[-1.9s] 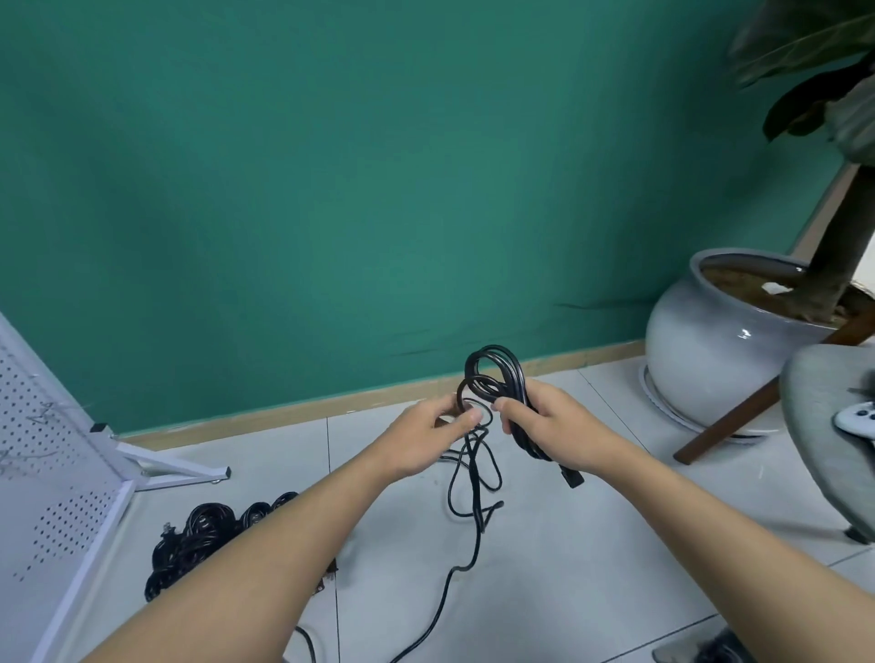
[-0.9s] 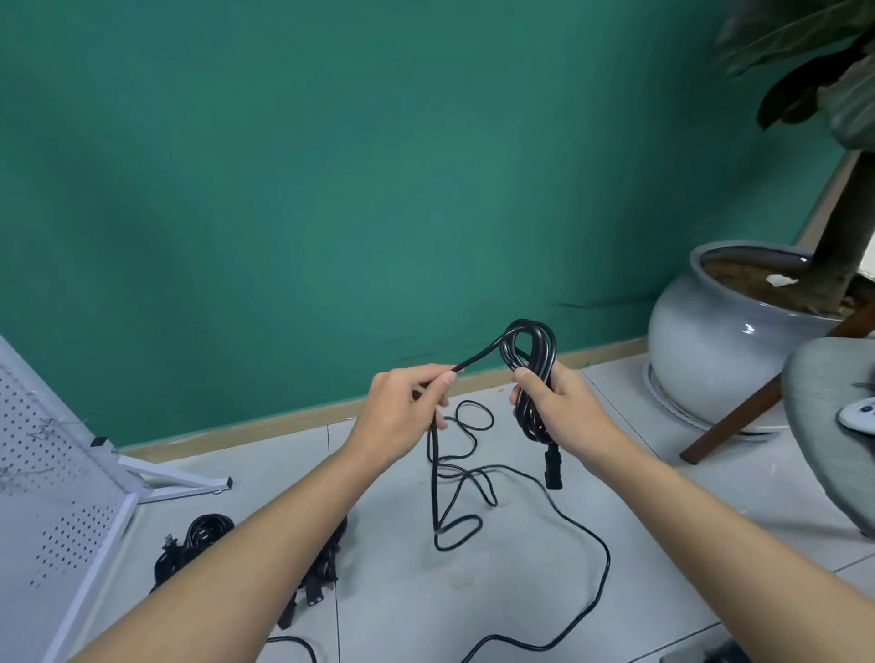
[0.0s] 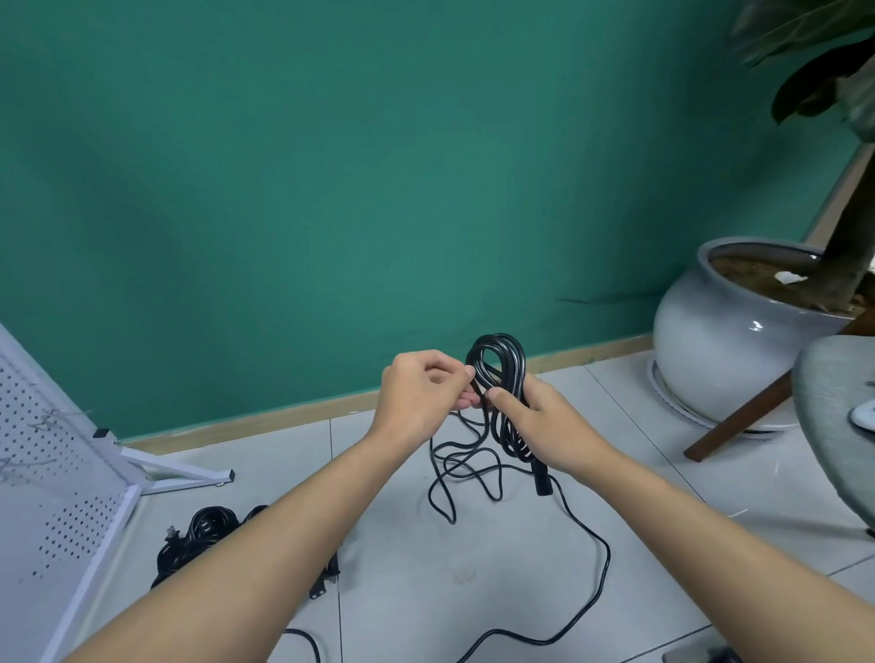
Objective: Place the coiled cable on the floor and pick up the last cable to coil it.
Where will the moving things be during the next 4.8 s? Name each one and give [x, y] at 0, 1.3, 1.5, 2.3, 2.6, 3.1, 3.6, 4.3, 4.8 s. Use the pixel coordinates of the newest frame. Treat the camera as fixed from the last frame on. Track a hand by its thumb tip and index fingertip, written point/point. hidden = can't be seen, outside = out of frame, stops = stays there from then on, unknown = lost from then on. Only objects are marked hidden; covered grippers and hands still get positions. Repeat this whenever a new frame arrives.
black power cable: [510, 384] [497, 421] [504, 399] [497, 396] [509, 392] [528, 380] [494, 432] [505, 390] [510, 382]
left hand: [469, 369]/[469, 378] [484, 397]/[465, 382] [454, 380]/[448, 374] [460, 369]/[453, 392] [469, 366]/[473, 389] [462, 450]/[466, 451] [478, 409]/[473, 391] [461, 371]/[456, 382] [459, 364]/[465, 379]
right hand: [491, 385]/[479, 390] [482, 426]/[490, 437] [494, 407]/[499, 424] [485, 401]/[473, 401] [495, 393]/[483, 399] [513, 379]/[514, 391] [476, 436]/[481, 444] [497, 402]/[491, 405] [497, 387]/[485, 384]

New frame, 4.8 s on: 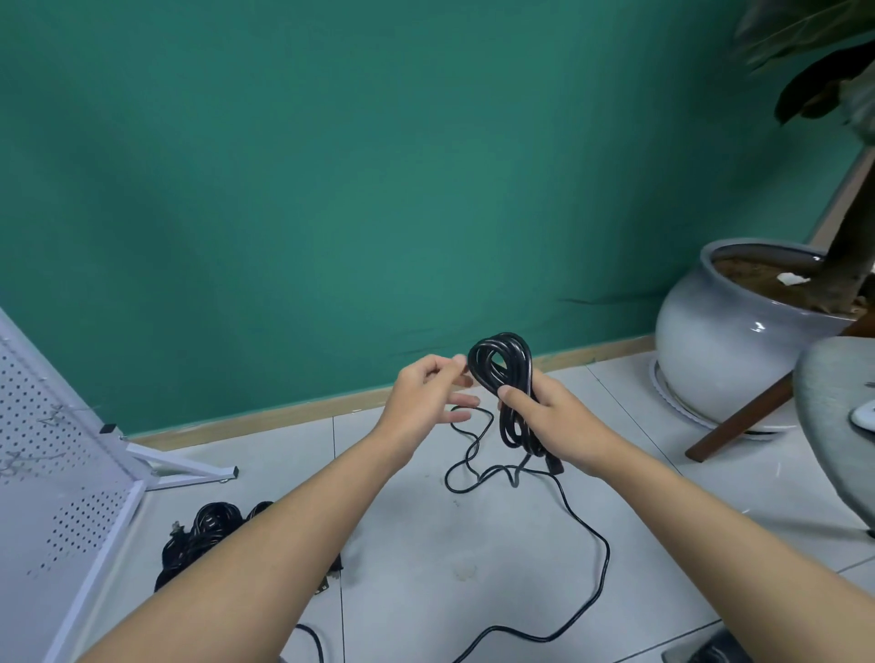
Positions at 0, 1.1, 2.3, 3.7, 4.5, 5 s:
black power cable: [513, 380] [498, 422] [503, 395] [541, 377] [495, 423] [491, 422]
left hand: [462, 362]/[469, 377] [483, 399]/[462, 387] [464, 363]/[459, 375] [464, 420]/[462, 423] [484, 405]/[501, 373] [480, 406]/[484, 387]
right hand: [500, 385]/[489, 382] [479, 423]/[484, 441] [490, 402]/[481, 397] [534, 387]/[544, 389] [481, 441]/[480, 436] [483, 431]/[493, 435]

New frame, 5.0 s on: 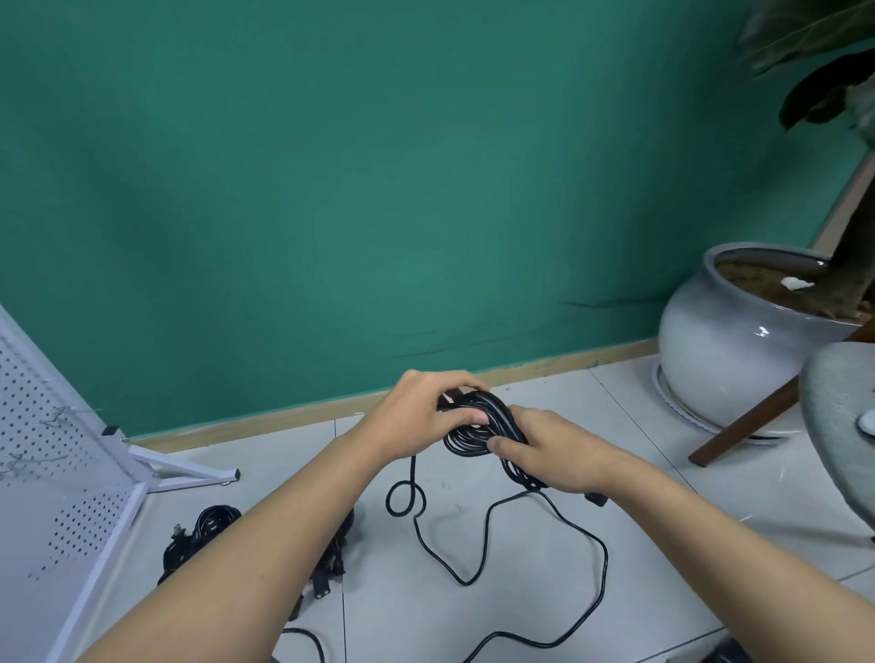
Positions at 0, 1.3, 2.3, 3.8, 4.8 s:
black power cable: [496, 427] [525, 370] [503, 425] [521, 378] [511, 405]
left hand: [485, 411]/[489, 392] [497, 482]/[506, 475] [486, 406]/[476, 397] [488, 424]/[499, 411] [487, 399]/[463, 392]
right hand: [488, 436]/[498, 440] [508, 374]/[510, 383] [475, 430]/[474, 423] [506, 380]/[504, 374] [492, 403]/[490, 411]

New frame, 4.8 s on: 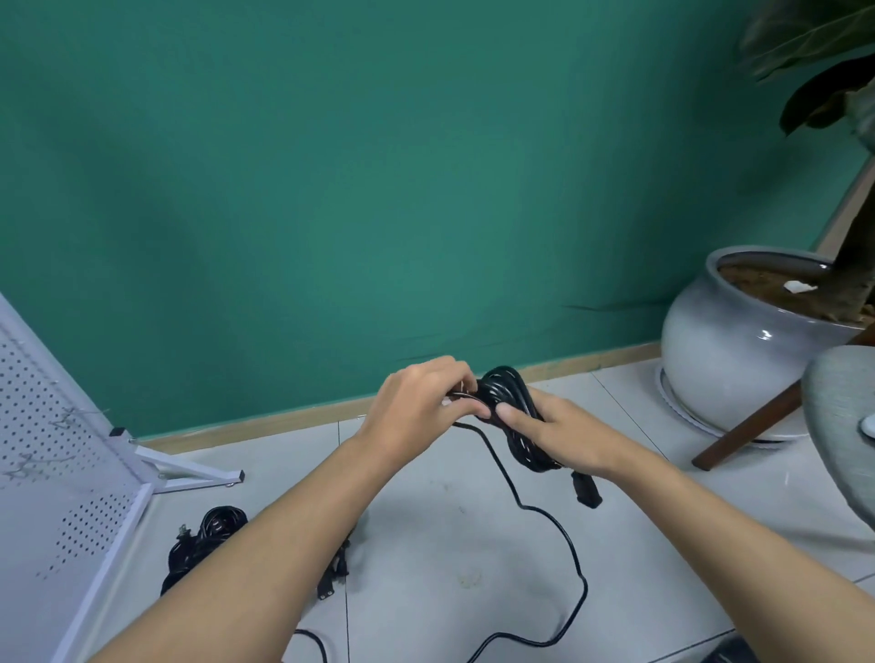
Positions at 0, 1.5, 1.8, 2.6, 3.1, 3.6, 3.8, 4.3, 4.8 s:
black power cable: [513, 407] [510, 405] [513, 407] [530, 374] [544, 361] [546, 366] [541, 364] [564, 363] [505, 418]
left hand: [489, 401]/[466, 394] [464, 377]/[467, 396] [463, 381]/[467, 406] [493, 474]/[526, 450] [498, 486]/[489, 479] [517, 466]/[531, 444] [523, 463]/[527, 461] [477, 438]/[465, 453] [486, 398]/[461, 385]
right hand: [494, 405]/[493, 413] [492, 409]/[487, 395] [496, 411]/[487, 392] [514, 368]/[508, 370] [529, 348]/[520, 350] [532, 354]/[523, 357] [529, 352]/[518, 357] [548, 355]/[547, 357] [478, 426]/[483, 419]

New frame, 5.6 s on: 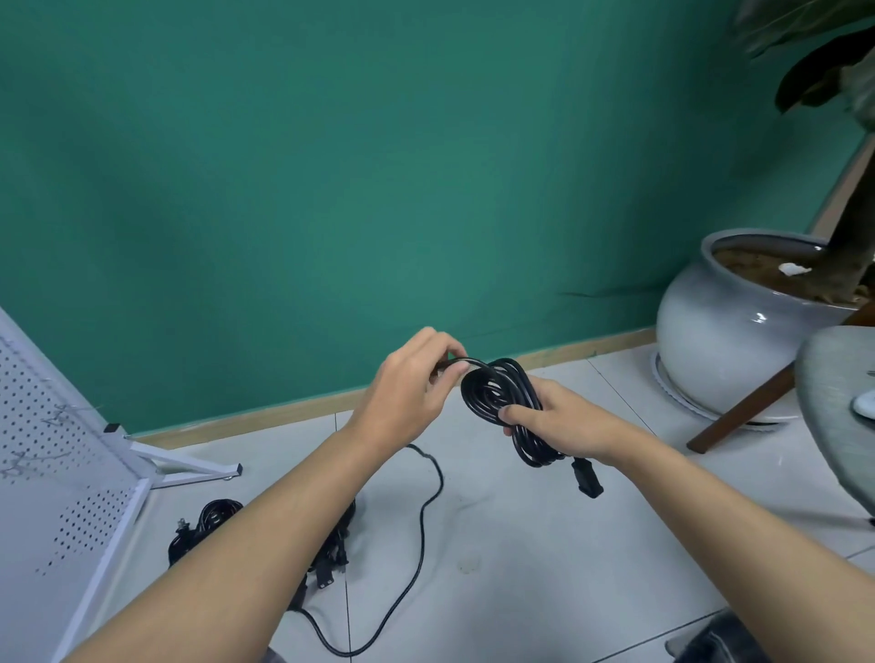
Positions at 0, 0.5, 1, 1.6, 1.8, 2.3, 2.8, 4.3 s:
black power cable: [514, 402] [500, 396] [485, 453] [509, 370] [514, 363] [484, 436] [435, 447] [460, 363]
left hand: [464, 361]/[460, 363] [455, 349]/[438, 363] [498, 383]/[481, 380] [465, 395]/[471, 423] [475, 415]/[490, 423] [474, 437]/[464, 445] [443, 422]/[415, 404] [435, 393]/[429, 411]
right hand: [503, 409]/[502, 413] [488, 403]/[490, 409] [471, 470]/[481, 471] [507, 413]/[518, 378] [507, 394]/[524, 375] [484, 461]/[479, 444] [450, 481]/[433, 411] [462, 386]/[465, 334]

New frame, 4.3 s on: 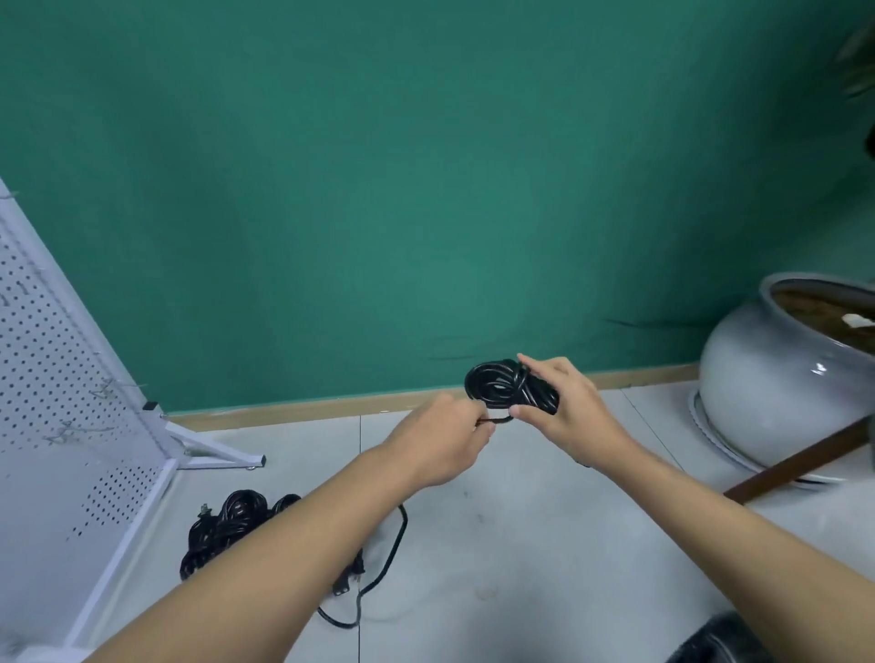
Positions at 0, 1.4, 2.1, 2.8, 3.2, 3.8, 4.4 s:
black power cable: [513, 387] [478, 391] [485, 447] [495, 403] [493, 378] [482, 439] [501, 389]
left hand: [486, 415]/[478, 433] [426, 424]/[445, 428] [493, 416]/[489, 415] [430, 405]/[428, 429] [473, 418]/[483, 445] [486, 407]/[477, 405] [431, 422]/[434, 437]
right hand: [512, 410]/[519, 357] [483, 416]/[472, 373] [498, 470]/[471, 432] [495, 416]/[486, 361] [491, 392]/[500, 344] [479, 454]/[467, 429] [518, 381]/[493, 365]

